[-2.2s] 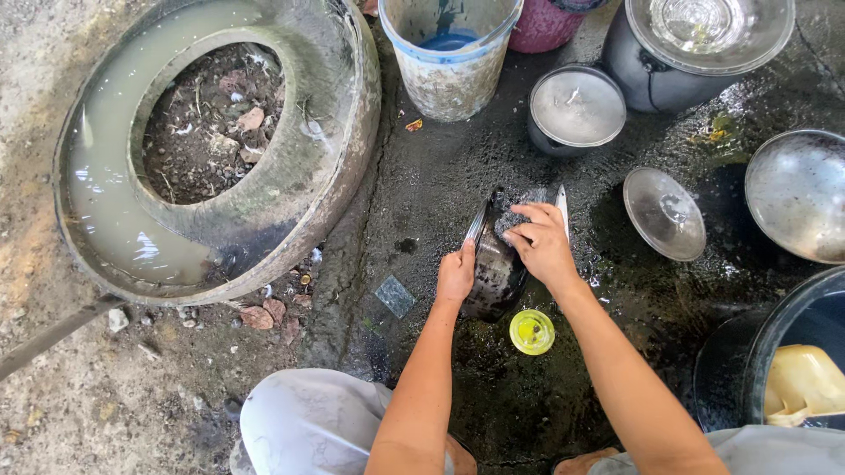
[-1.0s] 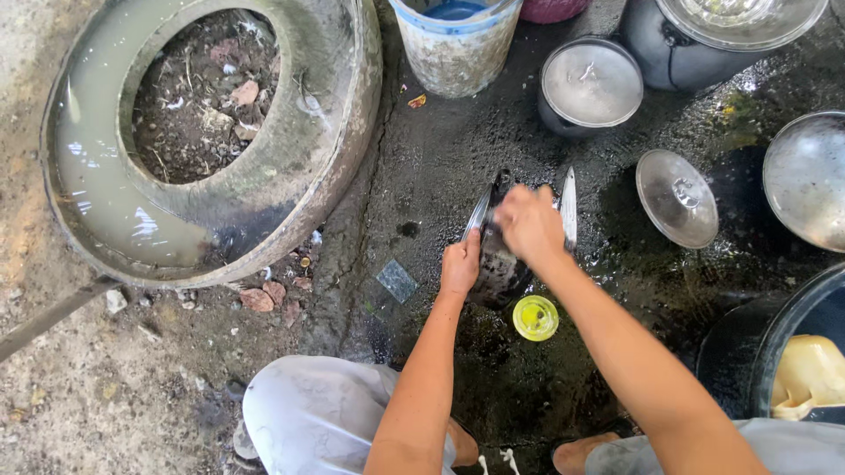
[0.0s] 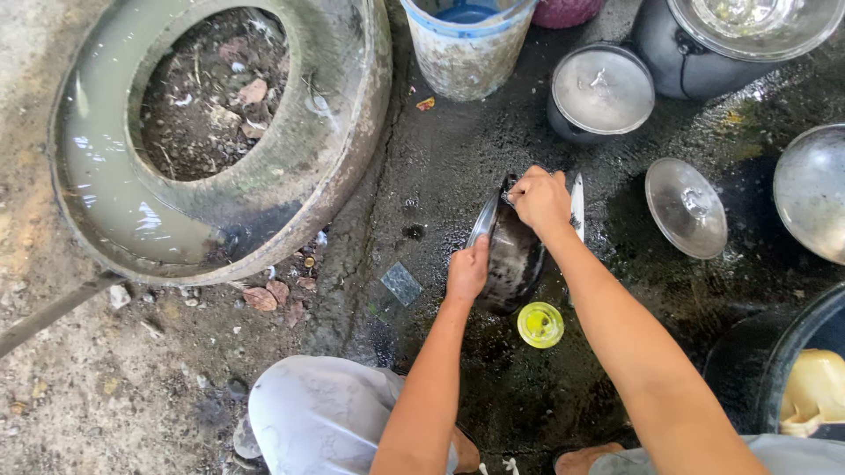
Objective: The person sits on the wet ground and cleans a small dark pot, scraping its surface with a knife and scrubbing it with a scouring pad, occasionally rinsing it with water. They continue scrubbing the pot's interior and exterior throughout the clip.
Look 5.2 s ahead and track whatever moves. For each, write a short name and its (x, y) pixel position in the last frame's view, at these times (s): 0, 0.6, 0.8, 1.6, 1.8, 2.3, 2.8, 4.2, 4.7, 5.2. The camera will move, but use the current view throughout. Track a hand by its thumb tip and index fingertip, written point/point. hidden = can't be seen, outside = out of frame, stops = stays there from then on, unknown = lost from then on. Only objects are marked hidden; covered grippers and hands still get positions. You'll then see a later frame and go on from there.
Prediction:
small blackened metal pot: (510, 248) (505, 246) (508, 246) (511, 245) (507, 245) (508, 244) (514, 248) (523, 228) (530, 225) (517, 231)
steel wool scouring pad: (511, 197) (511, 196) (511, 196) (522, 195) (510, 216) (505, 213) (534, 198) hidden (524, 229) hidden
left hand: (485, 234)/(486, 257) (487, 229)/(484, 256) (485, 235)/(481, 261) (487, 234)/(485, 261) (488, 231)/(485, 255) (487, 234)/(485, 257) (487, 239)/(481, 264) (503, 195)/(500, 220) stops
right hand: (513, 200)/(511, 202) (510, 212)/(508, 214) (516, 203)/(512, 208) (525, 203)/(522, 209) (518, 206)/(517, 211) (513, 206)/(509, 208) (527, 206)/(527, 211) (524, 247)/(523, 248) (527, 223)/(523, 226) (523, 214)/(524, 211)

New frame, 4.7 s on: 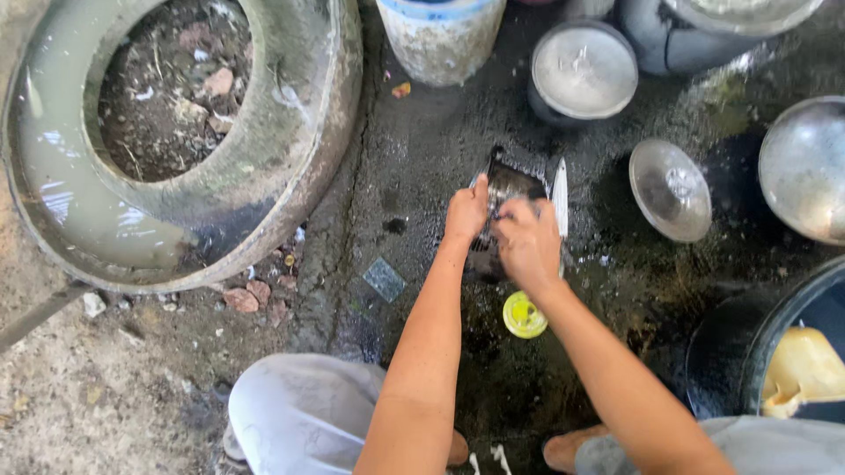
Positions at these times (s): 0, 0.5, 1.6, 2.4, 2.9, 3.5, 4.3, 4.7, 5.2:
small blackened metal pot: (507, 215) (495, 221) (500, 213) (499, 217) (494, 229) (494, 231) (492, 229) (493, 228) (499, 221)
steel wool scouring pad: (499, 222) hidden (505, 227) (505, 230) hidden hidden hidden hidden (508, 241)
left hand: (482, 176)/(482, 203) (481, 181)/(478, 205) (481, 179)/(483, 204) (479, 184)/(481, 211) (475, 193)/(481, 210) (475, 195)/(478, 218) (477, 192)/(479, 215) stops
right hand: (502, 215)/(498, 219) (498, 206)/(499, 203) (509, 218)/(505, 224) (503, 218)/(503, 223) (495, 216)/(494, 222) (495, 213)/(491, 218) (496, 213)/(495, 219) (502, 214)/(500, 223) (509, 234)/(507, 235)

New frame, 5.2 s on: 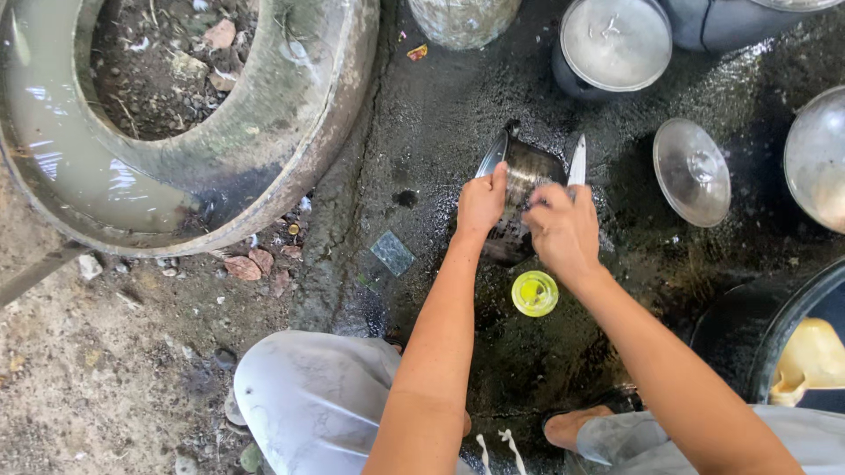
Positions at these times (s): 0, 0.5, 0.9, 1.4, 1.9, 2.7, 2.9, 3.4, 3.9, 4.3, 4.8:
small blackened metal pot: (519, 194) (519, 200) (514, 201) (515, 203) (508, 203) (524, 236) (535, 258) (535, 261) (510, 258) (503, 251) (502, 247)
steel wool scouring pad: (531, 215) (535, 192) (537, 176) (541, 156) (551, 168) (568, 189) (577, 206) (584, 221) (552, 232) (524, 242) (528, 222)
left hand: (503, 163)/(499, 189) (501, 170)/(496, 192) (495, 184)/(489, 211) (494, 189)/(488, 215) (497, 168)/(494, 197) (505, 274)/(500, 240) (528, 269)/(518, 240) (520, 248)/(512, 242) (479, 241)/(471, 247) (475, 235)/(467, 246) (479, 226)/(468, 244)
right hand: (532, 207)/(530, 209) (541, 198)/(540, 201) (537, 199)/(533, 208) (533, 157)/(531, 153) (516, 177)/(515, 181) (551, 186)/(556, 181) (563, 198)/(568, 191) (564, 219)/(572, 216) (532, 239)/(531, 247) (517, 244)/(518, 248) (522, 230)/(527, 231)

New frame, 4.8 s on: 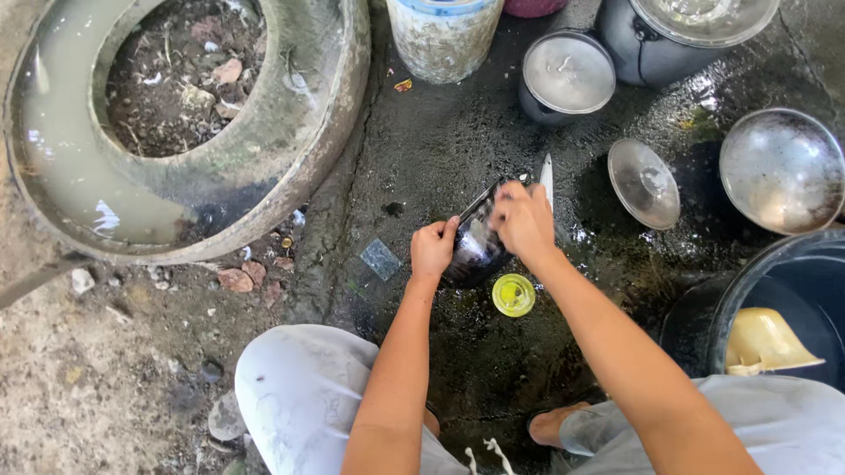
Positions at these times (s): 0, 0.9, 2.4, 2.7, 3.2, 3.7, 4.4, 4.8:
small blackened metal pot: (477, 237) (481, 234) (478, 227) (492, 219) (493, 226) (487, 226) stops
steel wool scouring pad: (496, 211) (492, 196) (484, 207) (486, 210) (515, 189) (502, 208) (519, 203) (509, 207)
right hand: (492, 219)/(496, 218) (488, 210)/(490, 208) (479, 214)/(484, 216) (475, 221)/(476, 225) (502, 192)/(504, 191) (505, 204)/(506, 211) (513, 208)/(511, 213) (506, 206)/(506, 217)

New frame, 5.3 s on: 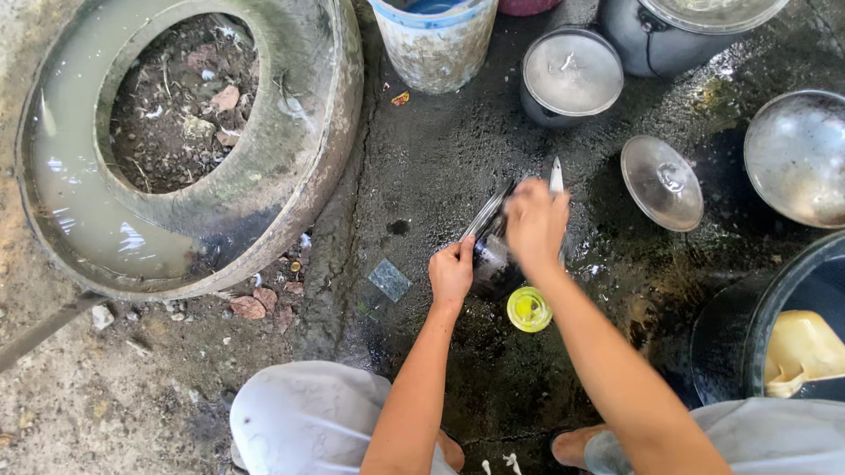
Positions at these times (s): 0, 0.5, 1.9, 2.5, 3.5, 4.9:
small blackened metal pot: (496, 244) (503, 239) (509, 234) (508, 232) (511, 229) (512, 218)
left hand: (470, 237)/(466, 250) (476, 229)/(470, 250) (484, 222)/(479, 240) (485, 219)/(479, 238) (484, 212)/(479, 232) (490, 204)/(485, 228)
right hand: (518, 206)/(517, 199) (505, 217)/(504, 224) (519, 201)/(522, 199) (515, 210)/(519, 212) (527, 207)/(524, 210) (525, 193)/(522, 190)

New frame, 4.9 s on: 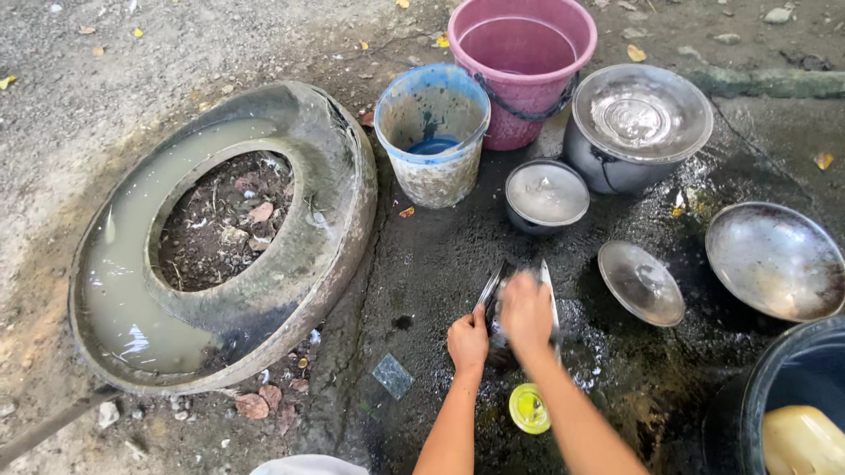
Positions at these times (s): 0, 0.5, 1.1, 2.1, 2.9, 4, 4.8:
small blackened metal pot: (502, 317) (505, 310) (511, 308) (509, 315) (511, 331) (503, 356) (518, 329)
steel wool scouring pad: hidden hidden (500, 321) hidden (521, 309) (541, 373) (553, 297)
left hand: (481, 304)/(479, 326) (480, 304)/(478, 324) (480, 307)/(479, 330) (481, 306)/(477, 327) (518, 369)/(490, 341) (567, 329)/(537, 302) (506, 305)/(500, 318)
right hand: (509, 294)/(507, 292) (506, 303)/(503, 304) (508, 321)/(505, 319) (527, 312)/(524, 309) (517, 309)/(520, 307) (540, 373)/(543, 370) (544, 298)/(546, 297)

